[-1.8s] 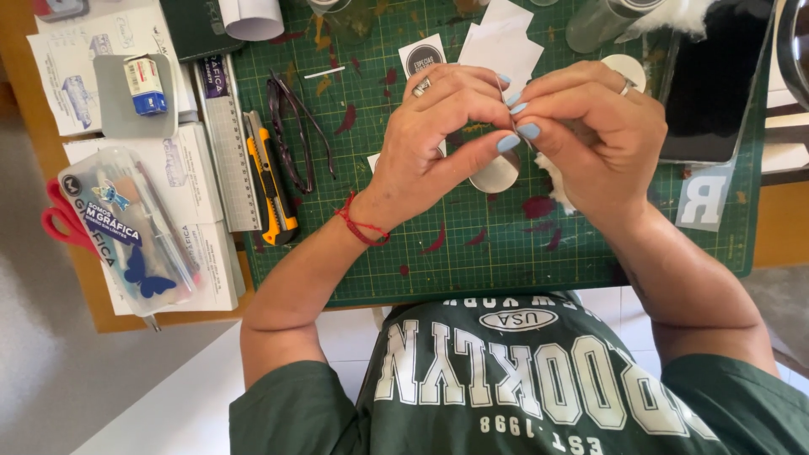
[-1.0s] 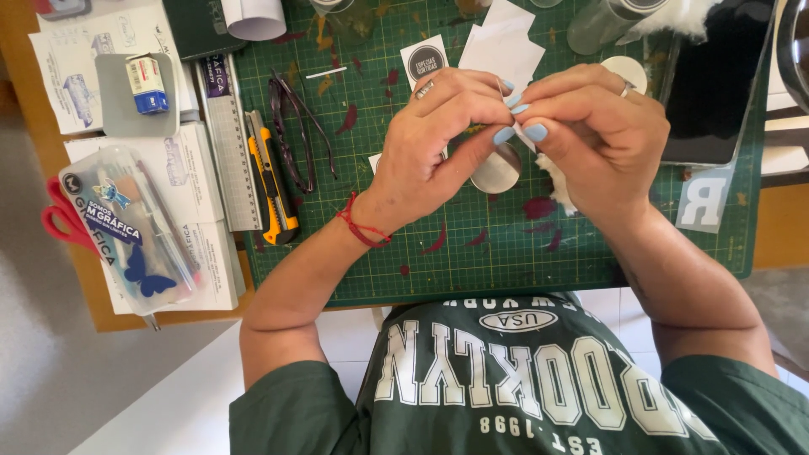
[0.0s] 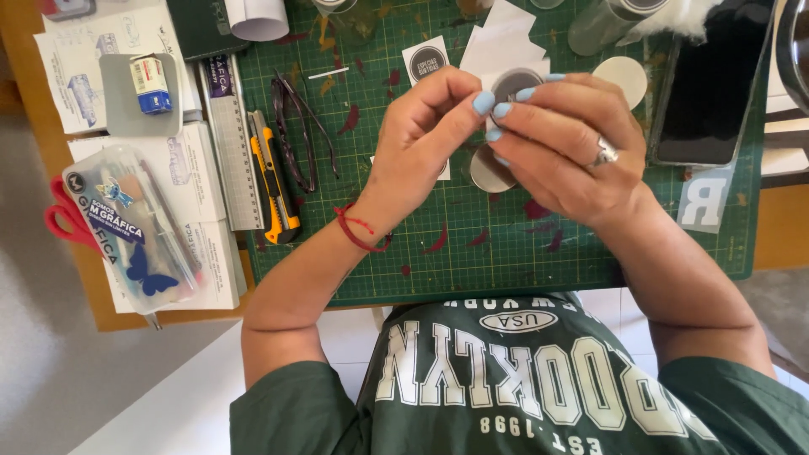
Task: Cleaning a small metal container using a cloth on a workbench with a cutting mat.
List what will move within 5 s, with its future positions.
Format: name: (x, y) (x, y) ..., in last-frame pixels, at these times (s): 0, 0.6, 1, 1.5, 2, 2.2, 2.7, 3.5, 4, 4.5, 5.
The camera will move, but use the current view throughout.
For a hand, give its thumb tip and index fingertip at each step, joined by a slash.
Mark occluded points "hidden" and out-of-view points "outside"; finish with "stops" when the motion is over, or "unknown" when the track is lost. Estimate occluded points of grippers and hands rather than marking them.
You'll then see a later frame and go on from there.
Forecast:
round black Nuez Moscada sticker: (516, 88) (522, 54) (530, 56) (533, 60) (533, 61) (533, 61) (534, 61) (533, 61) (533, 61) (535, 63) (541, 69)
white sticker backing paper: (508, 83) (514, 61) (525, 63) (528, 68) (528, 67) (527, 67) (529, 68) (529, 69) (529, 69) (531, 71) (537, 72)
left hand: (484, 104)/(486, 119) (495, 116)/(501, 76) (504, 131)/(516, 75) (509, 139)/(521, 82) (510, 140)/(521, 83) (510, 141)/(521, 84) (512, 144)/(522, 87) (511, 145)/(522, 88) (510, 146)/(522, 89) (508, 145)/(523, 89) (508, 145)/(526, 95)
right hand: (500, 137)/(496, 135) (537, 103)/(517, 87) (546, 97)/(531, 80) (541, 97)/(537, 89) (541, 97)/(537, 88) (541, 96)/(537, 90) (544, 95)/(538, 90) (542, 99)/(538, 93) (541, 100)/(538, 93) (540, 93)/(541, 90) (531, 100)/(545, 94)

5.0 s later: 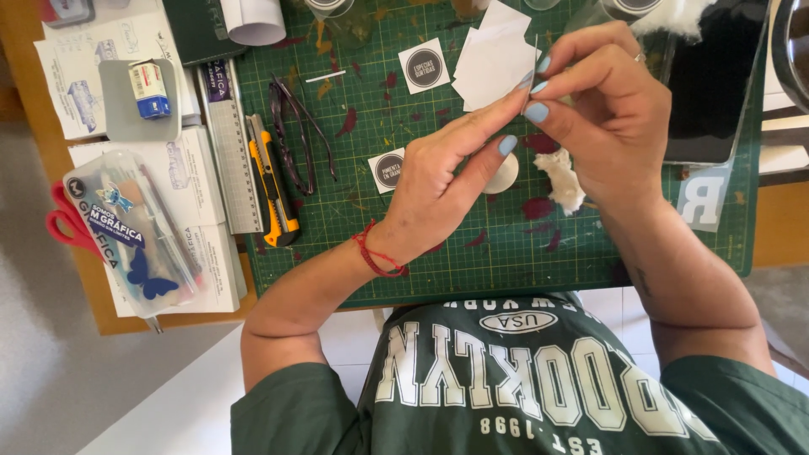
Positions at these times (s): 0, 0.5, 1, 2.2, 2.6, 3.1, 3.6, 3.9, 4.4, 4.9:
round black Nuez Moscada sticker: (535, 68) (525, 65) (525, 66) (641, 24) (608, 39) (494, 135) (489, 116) (515, 77) (525, 157) (493, 153)
white sticker backing paper: (531, 72) (521, 72) (522, 72) (483, 55) (486, 45) stops
left hand: (504, 145)/(521, 95) (502, 141)/(515, 88) (503, 143)/(517, 90) (453, 74)/(456, 81) (439, 68)/(462, 38) (480, 135)/(487, 136) (450, 122)/(463, 125) (468, 137)/(483, 101) (463, 155)/(468, 119) (467, 145)/(461, 158)
right hand: (526, 99)/(539, 94) (537, 95)/(534, 85) (536, 92)/(535, 90) (702, 24)/(681, 23) (662, 48)/(658, 52) (519, 150)/(516, 154) (551, 144)/(543, 120) (541, 116)/(539, 82) (559, 133)/(566, 130) (561, 132)/(561, 73)

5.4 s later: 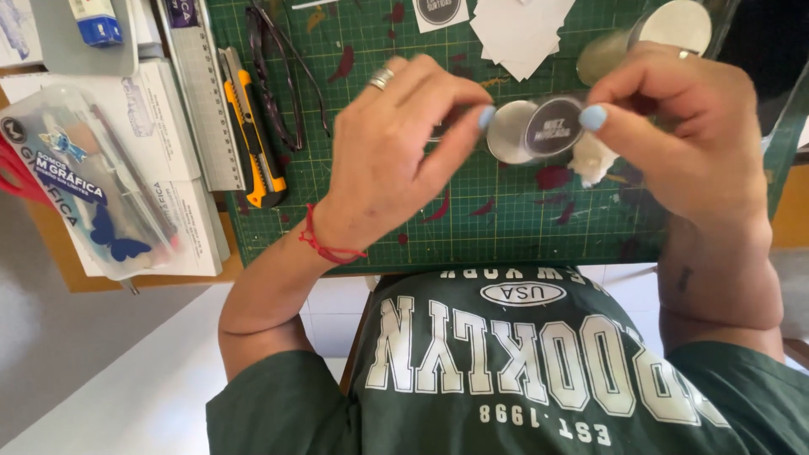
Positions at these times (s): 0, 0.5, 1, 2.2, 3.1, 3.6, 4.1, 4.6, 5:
round black Nuez Moscada sticker: (554, 126) (526, 138) (519, 139) (520, 134) (519, 132) (519, 135) (515, 135) (519, 144) (512, 141)
left hand: (485, 109)/(483, 110) (510, 181)/(505, 83) (517, 165)/(494, 89) (503, 183)/(490, 165) (511, 190)/(514, 145) (515, 184)/(505, 159) (502, 189)/(495, 150) (508, 162)/(503, 100) (507, 156)/(498, 99)
right hand: (584, 106)/(595, 121) (557, 117)/(561, 136) (554, 115)/(560, 136) (555, 115)/(562, 134) (555, 113)/(559, 132) (566, 110)/(568, 123) (614, 113)/(597, 96) (501, 216)/(494, 154) (509, 214)/(515, 123)

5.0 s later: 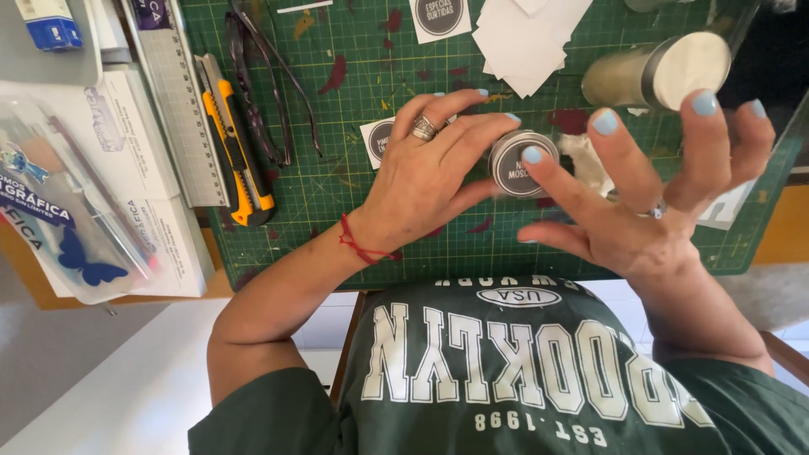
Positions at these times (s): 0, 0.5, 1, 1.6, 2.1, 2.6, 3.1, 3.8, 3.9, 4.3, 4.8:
right hand: (520, 246)/(529, 150) (521, 253)/(553, 142) (499, 267)/(498, 163) (495, 281)/(493, 181) (522, 251)/(522, 151) (520, 254)/(521, 155) (530, 254)/(528, 160) (509, 252)/(512, 156) (515, 264)/(512, 175) (522, 243)/(525, 143) (521, 240)/(539, 135)

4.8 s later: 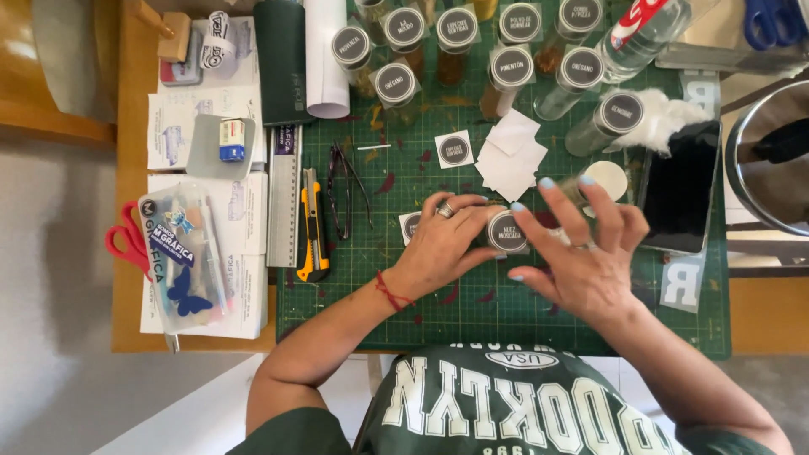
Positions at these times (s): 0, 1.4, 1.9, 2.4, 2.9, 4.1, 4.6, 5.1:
right hand: (510, 281)/(517, 213) (510, 296)/(518, 231) (510, 301)/(513, 239) (505, 302)/(515, 236) (505, 301)/(520, 236) (516, 277)/(521, 218) (518, 284)/(517, 226) (517, 290)/(516, 233)

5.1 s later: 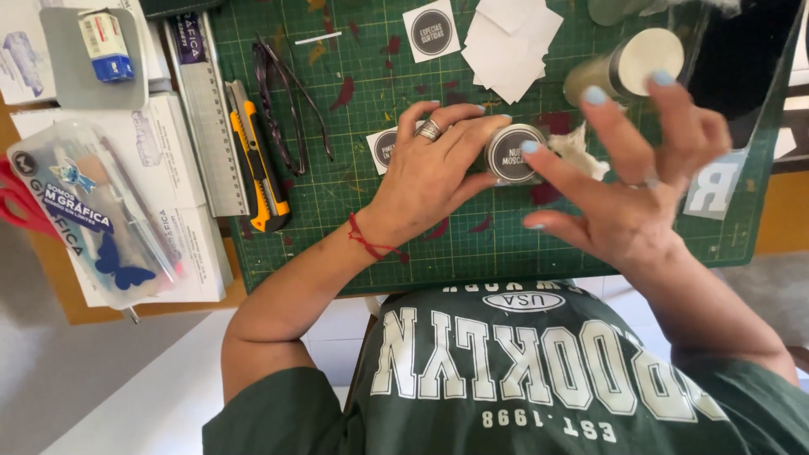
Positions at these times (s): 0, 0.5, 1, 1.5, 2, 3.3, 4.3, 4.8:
round black Nuez Moscada sticker: (516, 154) (515, 151) (511, 155) (508, 157) (510, 156) (523, 174) hidden hidden
small spice jar with silver metal lid: (516, 154) (515, 151) (511, 155) (508, 157) (510, 156) (520, 175) hidden hidden
left hand: (505, 174)/(502, 123) (503, 173)/(499, 123) (502, 176)/(504, 127) (498, 175)/(502, 124) (500, 175)/(500, 126) (512, 186)/(510, 139) (357, 97)/(343, 46) (354, 92)/(364, 71)
right hand: (524, 233)/(523, 154) (508, 237)/(501, 158) (515, 229)/(518, 145) (508, 228)/(516, 137) (500, 229)/(505, 139) (485, 228)/(526, 124) unknown

